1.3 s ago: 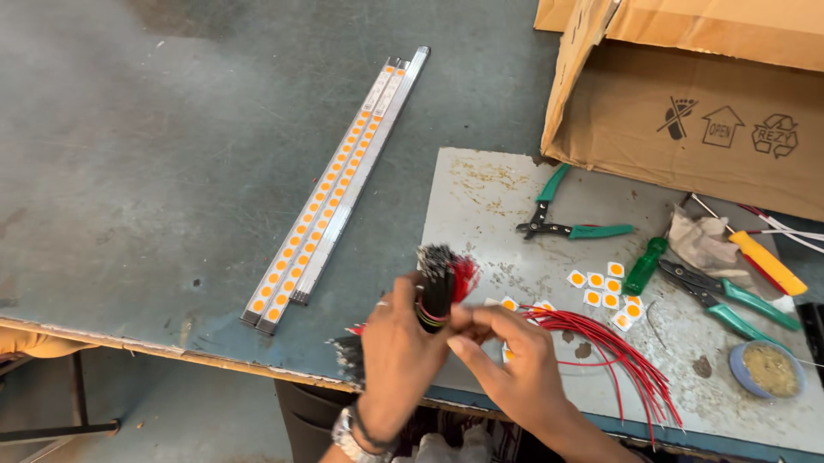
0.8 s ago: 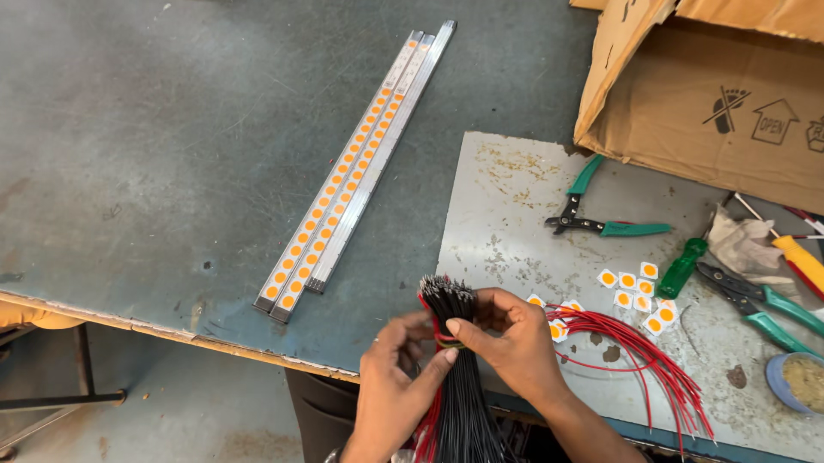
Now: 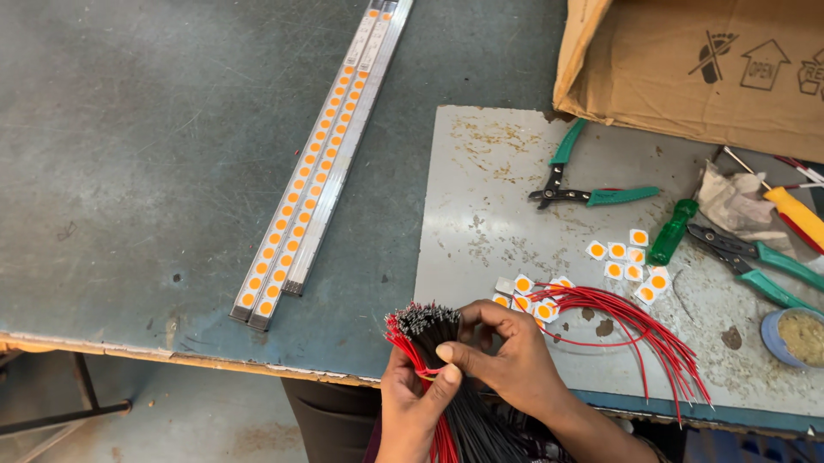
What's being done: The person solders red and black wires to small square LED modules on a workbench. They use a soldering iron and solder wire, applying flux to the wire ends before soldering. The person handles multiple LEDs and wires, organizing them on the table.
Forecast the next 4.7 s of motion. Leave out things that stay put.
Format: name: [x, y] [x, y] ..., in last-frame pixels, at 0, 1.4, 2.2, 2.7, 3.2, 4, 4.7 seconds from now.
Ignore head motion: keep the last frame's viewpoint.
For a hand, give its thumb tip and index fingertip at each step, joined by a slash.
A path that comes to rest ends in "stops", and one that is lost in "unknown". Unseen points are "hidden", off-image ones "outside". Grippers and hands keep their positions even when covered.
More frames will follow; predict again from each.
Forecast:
rubber-banded bundle of red and black wires: [451, 392] [419, 377] [456, 300] [425, 322] [327, 174] [345, 148] [345, 148]
thick bunch of black wires: hidden [456, 327] [526, 225] [554, 199] [528, 263] [486, 366] [489, 375]
left hand: [451, 367]/[438, 332] [426, 338]/[426, 318] [489, 275]/[474, 242] [519, 319]/[467, 288] [393, 179]/[400, 149] [456, 399]/[456, 409] [486, 396]/[494, 401]
right hand: [445, 351]/[453, 336] [450, 324]/[434, 318] [560, 223]/[532, 216] [715, 122]/[677, 134] unknown

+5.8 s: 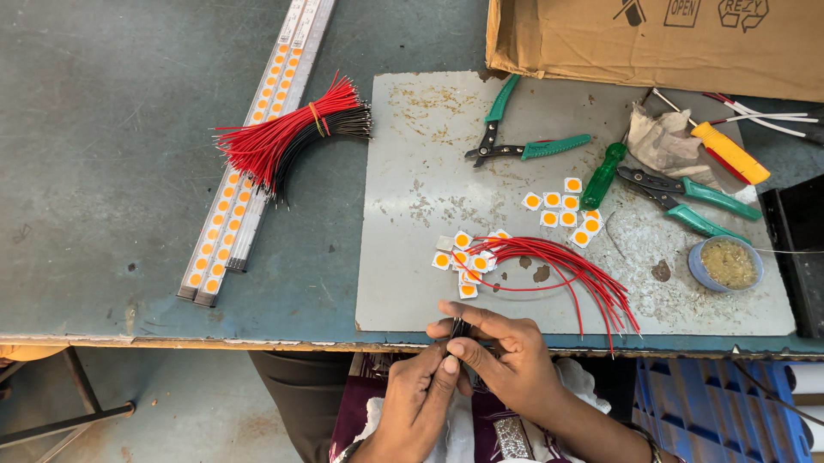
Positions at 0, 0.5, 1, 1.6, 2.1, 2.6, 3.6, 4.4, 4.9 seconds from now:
thick bunch of black wires: [456, 345] [462, 346] [466, 348] [463, 342] [463, 340] [468, 337] [518, 250] [473, 332] [496, 315]
thin bunch of a few black wires: hidden hidden hidden hidden hidden hidden [488, 262] [296, 224] [296, 224]
left hand: [453, 361]/[463, 375] [463, 364]/[470, 377] [469, 363]/[476, 372] [456, 356]/[474, 368] [453, 349]/[466, 343] [466, 343]/[470, 345] [497, 270]/[489, 261] [417, 310]/[407, 260] [487, 333]/[499, 324]
right hand: [458, 344]/[447, 307] [464, 342]/[452, 306] [466, 348]/[460, 304] [463, 343]/[447, 336] [469, 335]/[458, 347] [473, 331]/[460, 337] [541, 251]/[518, 250] [493, 326]/[476, 325] [505, 312]/[480, 312]

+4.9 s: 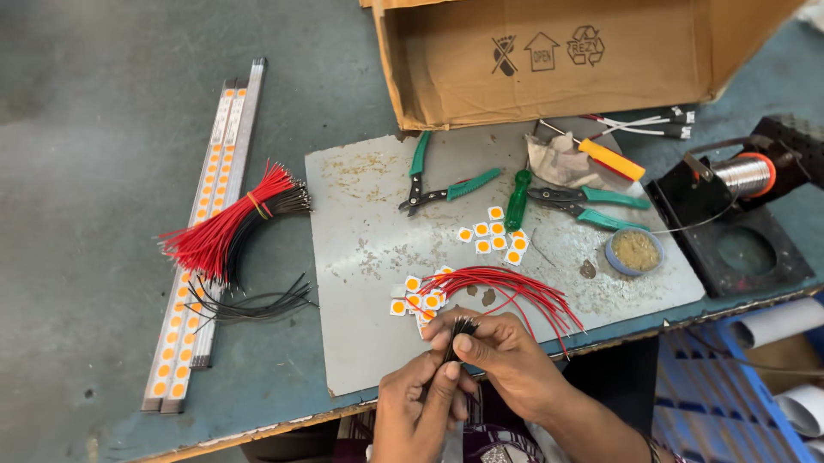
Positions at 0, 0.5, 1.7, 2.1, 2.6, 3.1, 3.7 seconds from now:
thick bunch of black wires: [456, 345] [453, 347] [444, 319] [450, 310] [456, 311] [434, 314] [441, 319]
left hand: [452, 365]/[463, 353] [449, 362]/[468, 352] [448, 329]/[452, 321] [459, 314]/[463, 306] [449, 320]/[454, 329] [436, 324]/[441, 318] [442, 330]/[443, 325]
right hand: [459, 340]/[440, 347] [461, 340]/[451, 293] [458, 312]/[435, 301] [467, 301]/[443, 292] [464, 312]/[443, 305] [448, 313]/[428, 315] [452, 314]/[433, 315]

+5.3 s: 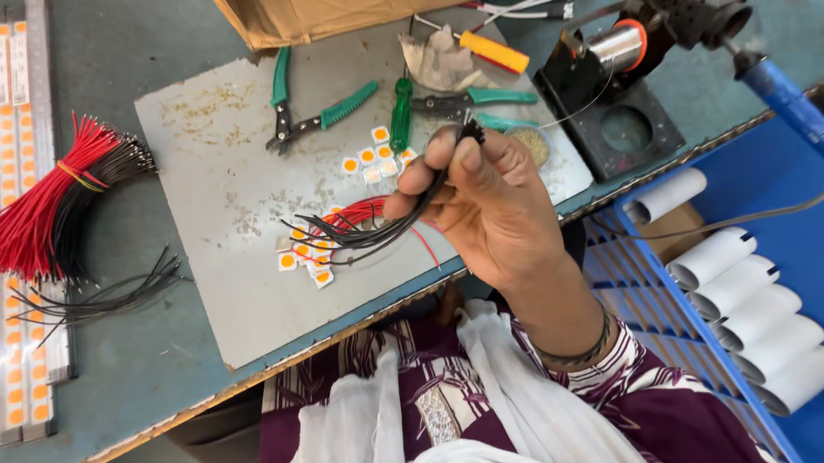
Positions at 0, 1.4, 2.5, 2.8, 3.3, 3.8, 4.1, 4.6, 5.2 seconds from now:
thick bunch of black wires: [412, 212] [354, 262] [430, 289] [432, 295] [432, 294] [418, 295] [411, 295] [404, 298] [414, 307]
right hand: [476, 150]/[442, 170] [356, 257]/[339, 264] [430, 289]/[423, 242] [432, 294]/[414, 271] [431, 294]/[413, 296] [417, 297]/[400, 291] [411, 305]/[395, 292] [506, 205]/[529, 160] [498, 199]/[569, 113]

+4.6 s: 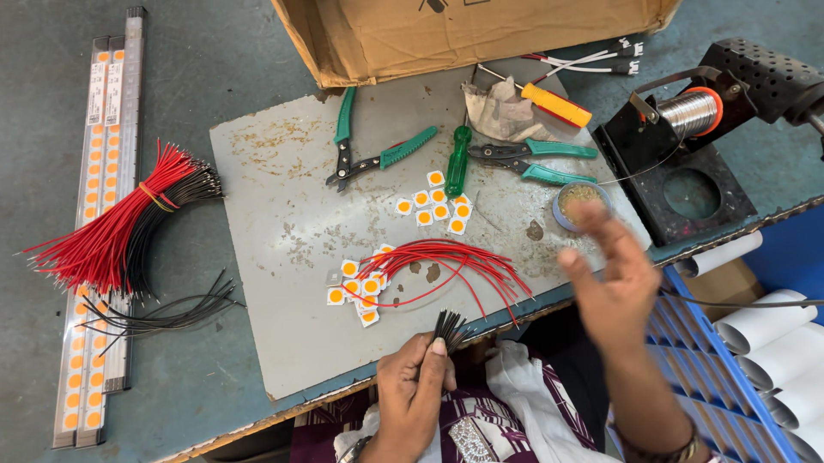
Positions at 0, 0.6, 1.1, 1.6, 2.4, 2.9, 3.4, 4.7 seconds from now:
thick bunch of black wires: [442, 338] [450, 349] [451, 350] [452, 365] [465, 364] [470, 366] [466, 362] [457, 359]
small blue tub of flux: [581, 205] [581, 205] [586, 213] [494, 322] [486, 331] [483, 334] [494, 317] [496, 311]
left hand: [439, 343]/[451, 361] [445, 353]/[446, 380] [453, 358]/[447, 390] [444, 364]/[434, 407] [460, 361]/[456, 403] [463, 362]/[463, 398] [460, 359]/[443, 395] [458, 357]/[452, 371]
right hand: [555, 256]/[581, 212] [543, 245]/[626, 168] [552, 239]/[636, 181] [490, 351]/[551, 296] [493, 350]/[558, 318] [490, 353]/[553, 325] [495, 340]/[560, 295] [493, 340]/[564, 291]

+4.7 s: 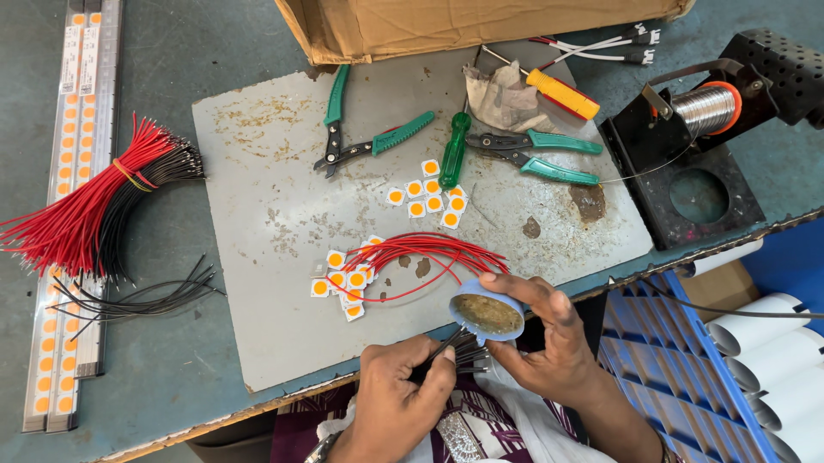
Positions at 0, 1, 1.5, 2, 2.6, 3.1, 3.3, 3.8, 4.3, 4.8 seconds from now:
thick bunch of black wires: [445, 355] [431, 350] [433, 351] [433, 358] [433, 354] [435, 348] [432, 347] [429, 351] [426, 349] [418, 348]
small blue tub of flux: [487, 313] [475, 328] [478, 321] [485, 321] [473, 330] [490, 313] [483, 317] [466, 331] [472, 322] [476, 321]
left hand: [446, 354]/[440, 367] [443, 345]/[419, 367] [443, 350]/[423, 368] [440, 354]/[425, 372] [443, 349]/[423, 367] [444, 347]/[429, 365] [440, 348]/[422, 369] [439, 346]/[418, 368] [438, 344]/[418, 367] [428, 352]/[426, 358]
right hand: [483, 337]/[559, 294] [473, 352]/[547, 312] [476, 346]/[551, 306] [480, 346]/[560, 303] [475, 354]/[550, 313] [485, 337]/[569, 295] [479, 341]/[558, 298] [469, 353]/[539, 316] [471, 348]/[542, 304] [474, 347]/[545, 304]

